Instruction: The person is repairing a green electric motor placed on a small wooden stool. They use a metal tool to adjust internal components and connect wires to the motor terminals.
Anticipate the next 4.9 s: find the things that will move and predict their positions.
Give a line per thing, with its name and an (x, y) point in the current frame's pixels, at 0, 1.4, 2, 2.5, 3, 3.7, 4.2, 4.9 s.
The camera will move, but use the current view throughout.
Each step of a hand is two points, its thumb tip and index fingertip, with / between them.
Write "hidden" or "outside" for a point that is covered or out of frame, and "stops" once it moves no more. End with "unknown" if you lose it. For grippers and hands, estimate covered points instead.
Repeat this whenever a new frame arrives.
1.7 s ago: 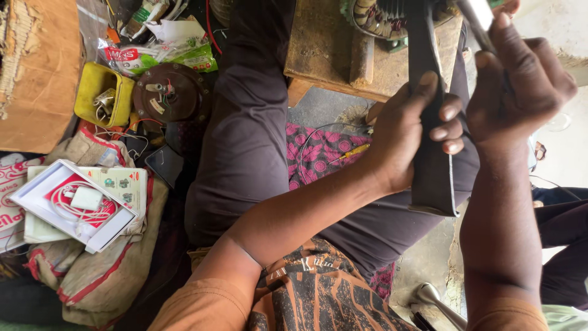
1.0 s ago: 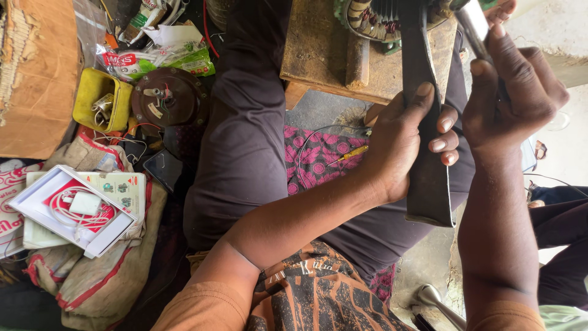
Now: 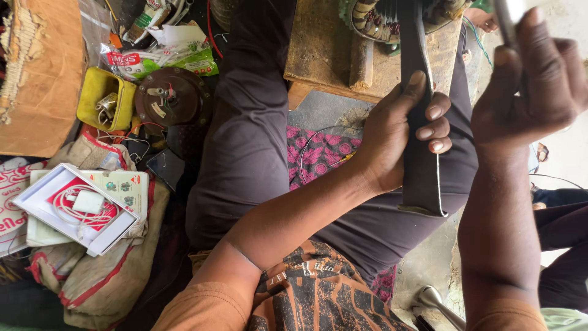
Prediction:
flat dark metal bar: (418, 103) (420, 111) (421, 114) (420, 113) (415, 111) (420, 118) (421, 126) (417, 136)
shiny steel rod: (510, 28) (446, 37) (453, 42) (477, 31) (479, 22) (493, 17) (446, 31) (446, 48)
left hand: (417, 72)/(423, 95) (423, 83)/(437, 94) (418, 88)/(433, 97) (420, 90)/(425, 117) (416, 89)/(422, 106) (417, 98)/(426, 116) (418, 100)/(429, 122) (417, 113)/(426, 133)
right hand: (516, 47)/(539, 14) (461, 54)/(456, 27) (474, 56)/(471, 35) (498, 62)/(496, 32) (491, 57)/(486, 27) (504, 63)/(492, 46) (482, 55)/(481, 41) (483, 57)/(472, 44)

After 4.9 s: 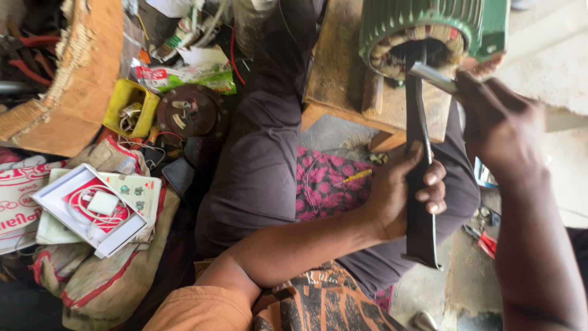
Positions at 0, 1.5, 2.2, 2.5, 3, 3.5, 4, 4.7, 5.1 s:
flat dark metal bar: (419, 158) (439, 146) (432, 165) (434, 169) (432, 169) (435, 164) (436, 172) (439, 174) (455, 169)
shiny steel rod: (443, 83) (498, 50) (465, 65) (462, 60) (493, 55) (496, 54) (460, 65) (516, 60) (522, 76)
left hand: (419, 138)/(427, 156) (443, 122)/(447, 135) (431, 148)/(437, 164) (435, 149)/(438, 174) (427, 152)/(435, 183) (430, 146)/(441, 160) (428, 154)/(437, 186) (433, 159)/(450, 191) (448, 142)/(458, 171)
right hand: (476, 92)/(465, 80) (527, 91)/(510, 75) (485, 86)/(463, 71) (499, 85)/(479, 64) (516, 78)/(501, 53) (530, 78)/(519, 60) (498, 81)/(482, 69) (547, 80)/(548, 55) (552, 99)/(553, 75)

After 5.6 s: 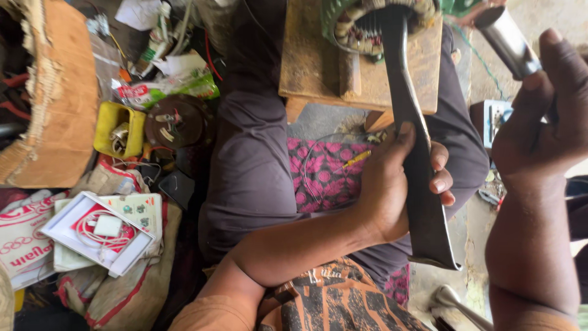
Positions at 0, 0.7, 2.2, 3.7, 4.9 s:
flat dark metal bar: (414, 140) (386, 126) (389, 116) (379, 208) (334, 189)
shiny steel rod: (516, 51) hidden hidden (385, 178) (320, 134)
left hand: (406, 122)/(423, 142) (376, 97)/(393, 126) (379, 84)/(391, 123) (374, 254)/(364, 240) (389, 25)/outside
right hand: (548, 81)/(551, 48) (504, 90)/(499, 68) (457, 42)/(444, 39) (364, 192)/(369, 172) (313, 152)/(323, 137)

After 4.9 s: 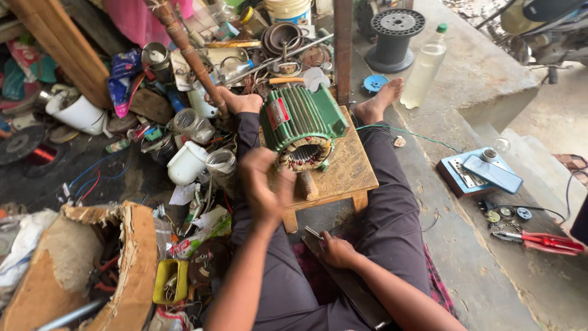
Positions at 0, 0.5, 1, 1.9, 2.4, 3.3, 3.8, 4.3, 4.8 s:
green electric motor: (301, 127) (308, 132) (305, 130) (309, 137) (312, 137) (316, 135) (313, 140) (319, 157) (322, 156)
flat dark metal bar: (347, 280) (331, 278) stops
left hand: (286, 168)/(272, 153) (267, 79)/(290, 92) (246, 120)/(265, 124) (254, 153)/(258, 135) (273, 161)/(274, 142) (310, 185)/(295, 166) (309, 169)/(318, 175) (247, 159)/(291, 154) (295, 212)/(300, 170)
right hand: (320, 253)/(324, 238) (324, 246)/(322, 230) (320, 138)/(340, 130) (293, 100)/(300, 92) (285, 98)/(295, 95) (308, 97)/(307, 105) (346, 98)/(336, 97) (357, 123)/(339, 124) (344, 171)/(337, 149)

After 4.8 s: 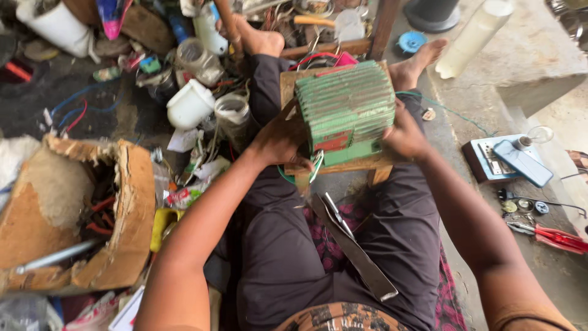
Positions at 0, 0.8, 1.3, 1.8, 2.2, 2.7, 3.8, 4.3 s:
green electric motor: (347, 110) (323, 111) (323, 92) (315, 90) (312, 85) (308, 89) (328, 96) (339, 94)
left hand: (314, 171)/(323, 124) (263, 109)/(291, 100) (277, 57)/(276, 74) (252, 82)/(254, 90) (245, 111)/(251, 119) (205, 141)/(192, 139) (296, 97)/(297, 96) (322, 159)/(312, 133)
right hand: (374, 132)/(368, 104) (337, 147)/(347, 129) (331, 167)/(338, 123) (335, 150)/(325, 119) (305, 163)/(323, 116) (320, 182)/(319, 116) (361, 95)/(351, 95) (397, 67)/(377, 69)

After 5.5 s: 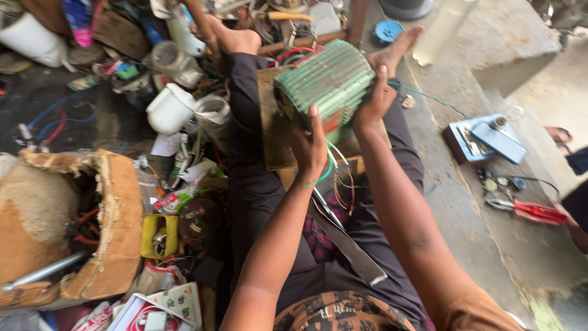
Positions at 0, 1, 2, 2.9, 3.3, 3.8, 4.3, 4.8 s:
smartphone: (499, 142) (499, 142) (499, 142) (462, 164) (444, 211) (444, 218) stops
blue socket board with bulb: (478, 140) (478, 140) (478, 140) (478, 140) (478, 140) (483, 139) (475, 130) (436, 157)
small yellow screwdriver: hidden hidden hidden hidden (351, 206) (346, 202) (342, 199) (338, 196)
left hand: (317, 107)/(312, 102) (306, 180)/(303, 170) (303, 186)/(304, 176) (306, 165)/(298, 152) (302, 172)/(304, 167) (326, 202)/(322, 198) (338, 212)/(332, 194) (343, 201)/(338, 199)
right hand: (386, 69)/(368, 84) (320, 185)/(321, 177) (463, 163)/(477, 161) (455, 191)/(472, 164) (428, 223)/(441, 201) (481, 143)/(535, 145) (501, 128)/(515, 130) (452, 169)/(454, 169)

